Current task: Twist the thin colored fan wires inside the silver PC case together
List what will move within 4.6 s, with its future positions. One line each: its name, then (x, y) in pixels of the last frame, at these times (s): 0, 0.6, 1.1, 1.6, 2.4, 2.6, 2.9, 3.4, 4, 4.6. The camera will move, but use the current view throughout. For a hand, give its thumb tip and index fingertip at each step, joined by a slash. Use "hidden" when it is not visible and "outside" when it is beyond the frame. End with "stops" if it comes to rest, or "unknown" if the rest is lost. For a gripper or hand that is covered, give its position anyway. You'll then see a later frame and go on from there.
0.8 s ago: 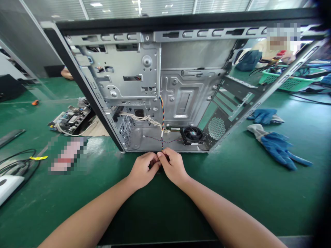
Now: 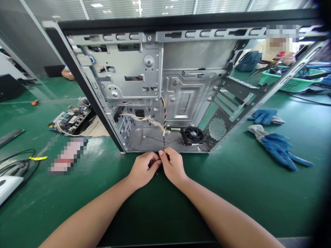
left hand: (159, 161)/(158, 164) (160, 163)/(159, 166) (161, 164)/(158, 166) (161, 164)/(156, 167) (159, 161)/(157, 167) (160, 162)/(157, 167) (160, 162)/(157, 167) (161, 164)/(156, 170) (160, 163)/(158, 168) (163, 167)/(159, 168)

